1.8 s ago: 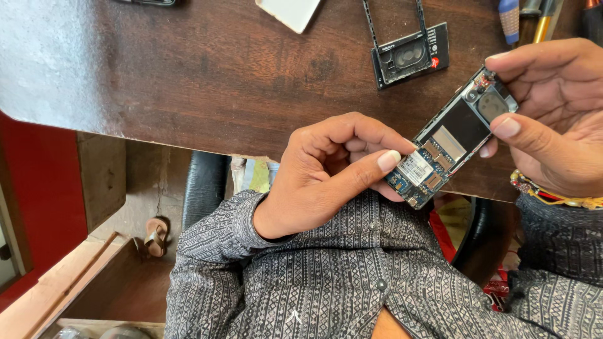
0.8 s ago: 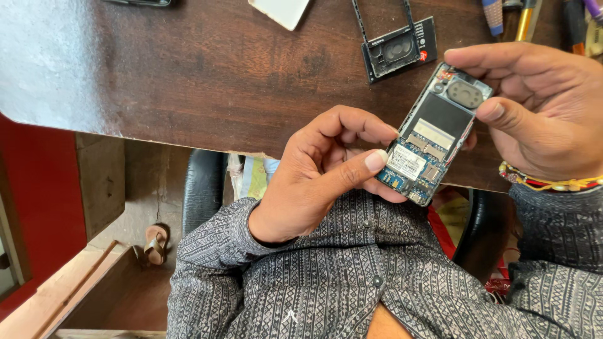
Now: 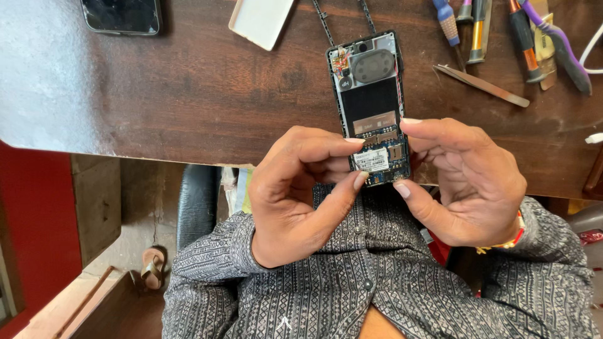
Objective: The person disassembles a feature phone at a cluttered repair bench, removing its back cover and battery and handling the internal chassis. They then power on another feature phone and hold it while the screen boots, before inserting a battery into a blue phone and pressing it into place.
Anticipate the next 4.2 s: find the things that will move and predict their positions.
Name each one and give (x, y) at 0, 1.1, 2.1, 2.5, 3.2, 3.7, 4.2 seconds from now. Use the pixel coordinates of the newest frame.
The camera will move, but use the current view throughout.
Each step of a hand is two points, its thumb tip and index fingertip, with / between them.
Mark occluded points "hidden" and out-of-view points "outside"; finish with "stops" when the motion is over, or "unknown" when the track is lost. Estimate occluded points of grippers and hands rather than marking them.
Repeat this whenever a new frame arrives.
opened feature phone chassis: (369, 108) (357, 132) (365, 117) (365, 114) (360, 138) (366, 145) (369, 150)
white charging cable: (586, 61) (586, 61) (561, 81) (548, 93) (509, 99) (529, 111) (530, 114)
left hand: (356, 176)/(352, 150) (362, 183)/(356, 140) (372, 142)/(363, 86) (358, 143)/(351, 73) (361, 179)/(312, 54) (362, 181)/(320, 60) (373, 191)/(312, 66)
right hand: (400, 183)/(420, 117) (396, 190)/(406, 147) unknown

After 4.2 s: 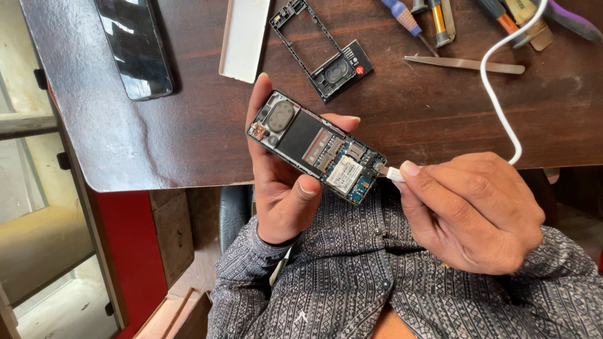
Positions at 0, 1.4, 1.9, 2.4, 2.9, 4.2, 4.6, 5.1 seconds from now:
opened feature phone chassis: (317, 147) (319, 198) (425, 298) hidden hidden hidden hidden hidden
white charging cable: (487, 83) (487, 74) (538, 57) (561, 85) (555, 87) (557, 95) (561, 94) (559, 99)
left hand: (314, 181)/(262, 87) (325, 251)/(267, 159) (354, 314)/(361, 292) (353, 307)/(379, 302) (353, 306)/(373, 302) (352, 311)/(375, 304) (364, 310)/(380, 305) (366, 305)/(379, 295)
right hand: (397, 174)/(408, 169) (410, 184)/(419, 177) (463, 245)/(452, 249) (454, 254)/(446, 253) (468, 249)/(461, 245) (468, 254)/(462, 248) (465, 256)/(458, 249) (460, 258)/(453, 252)

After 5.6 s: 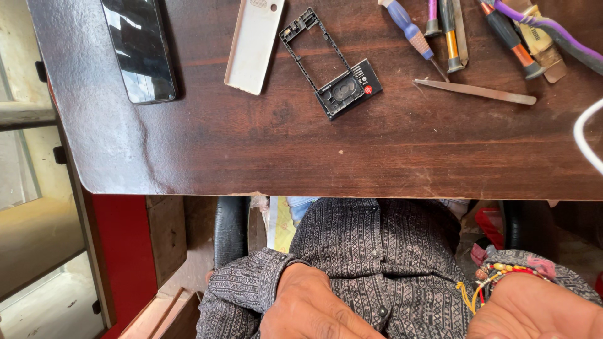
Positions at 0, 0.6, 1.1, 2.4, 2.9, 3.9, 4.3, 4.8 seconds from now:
opened feature phone chassis: hidden (322, 231) (324, 220) (323, 182) (337, 139) (349, 147) (329, 141) (314, 109)
white charging cable: (579, 132) (514, 95) (519, 82) (575, 53) (587, 35) (599, 67) stops
left hand: (363, 329)/(375, 315) (333, 283)/(305, 200) (341, 269)/(313, 190) (330, 223)/(313, 101) (307, 160)/(353, 132) (312, 156)/(363, 144) (298, 141)/(342, 127) (329, 132)/(315, 79)
right hand: (469, 290)/(462, 283) (403, 228)/(424, 214) (408, 228)/(432, 217) outside (566, 128)/(549, 110) (391, 202)/(369, 193) (430, 178)/(446, 178) outside

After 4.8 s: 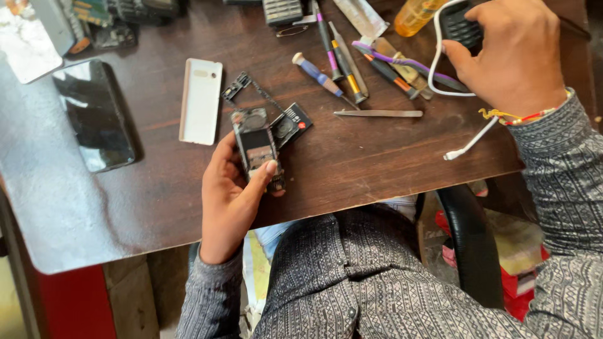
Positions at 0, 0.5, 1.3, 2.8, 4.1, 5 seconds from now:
opened feature phone chassis: (258, 149) (267, 129) (261, 128) stops
black feature phone: (462, 28) (484, 31) hidden (356, 269) (340, 181) (362, 152)
black phone back cover: hidden (482, 28) hidden (372, 335) (351, 226) (400, 148)
left hand: (273, 164)/(253, 125) (283, 178)/(248, 130) (351, 204)/(363, 124) (362, 276)/(324, 205) (368, 209)/(317, 125) (368, 194)/(351, 93)
right hand: (462, 46)/(481, 30) (506, 49)/(510, 39) (355, 255)/(354, 153) (402, 294)/(398, 294) (378, 221)/(360, 196) (424, 149)/(414, 131)

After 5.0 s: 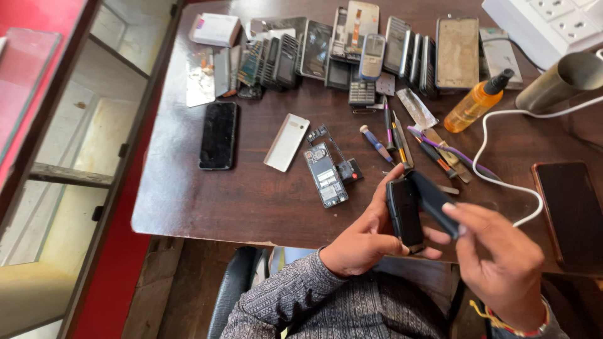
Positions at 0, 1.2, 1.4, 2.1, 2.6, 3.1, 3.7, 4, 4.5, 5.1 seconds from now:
opened feature phone chassis: (326, 175) (326, 175) (326, 175) (326, 175) (326, 175) (326, 172) (326, 175) (348, 188) (371, 197) (373, 195)
black feature phone: (405, 213) (427, 213) (435, 208) (519, 156) (505, 160) stops
black phone back cover: (434, 202) (518, 130) (518, 130) (518, 130) hidden hidden hidden hidden hidden hidden
plain black battery: (406, 217) (425, 226) (436, 228) (568, 204) (541, 216) (427, 212) (419, 210) (394, 209) (373, 208) (375, 205)
black battery with red logo: (350, 170) (350, 170) (350, 170) (350, 170) (350, 170) (350, 170) (352, 175) (345, 175) (332, 173) (332, 173)
left hand: (404, 251)/(404, 166) (414, 210)/(434, 193) (421, 202)/(443, 197) (524, 203)/(508, 164) (367, 194)/(346, 191) (349, 176)/(307, 178) (328, 173)/(316, 167) (344, 188)/(341, 181) (355, 186)/(371, 184) (360, 194)/(371, 179)
right hand: (463, 225)/(453, 205) (437, 221)/(439, 215) (446, 235)/(463, 224) (580, 194)/(601, 193) (554, 223)/(544, 214) (440, 209)/(433, 199) (429, 212)/(428, 192) (404, 207)/(416, 187) (381, 199)/(385, 189) (385, 202)/(382, 182)

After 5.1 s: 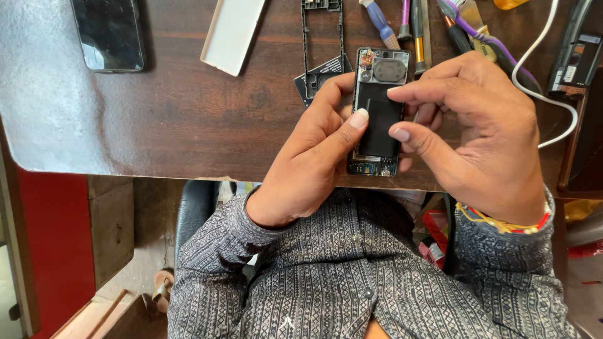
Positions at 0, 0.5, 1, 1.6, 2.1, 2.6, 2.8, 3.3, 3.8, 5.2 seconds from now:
opened feature phone chassis: (379, 112) (380, 117) (381, 116) (380, 115) (376, 112) (376, 111) (376, 109) (373, 108) (372, 108) (353, 73)
white charging cable: (515, 79) (515, 79) (515, 79) (515, 79) (515, 79) (515, 79) (515, 79) (515, 79) (515, 79) (488, 76)
plain black battery: (381, 128) (384, 135) (385, 136) (386, 135) (381, 137) (381, 138) (381, 135) (379, 135) (376, 134) (358, 94)
left hand: (361, 110)/(376, 83) (366, 129)/(377, 85) (367, 127)/(377, 86) (367, 125)/(374, 85) (370, 131)/(367, 79) (382, 138)/(368, 85) (383, 140)/(350, 55) (379, 152)/(367, 116) (377, 147)/(364, 118) (356, 107)/(336, 77)
right hand: (396, 124)/(398, 93) (398, 148)/(400, 101) (398, 146)/(401, 102) (400, 148)/(398, 102) (381, 182)/(393, 103) (379, 179)/(395, 105) (379, 178)/(396, 105) (379, 177)/(395, 104) (380, 183)/(405, 102) (405, 155)/(424, 145)

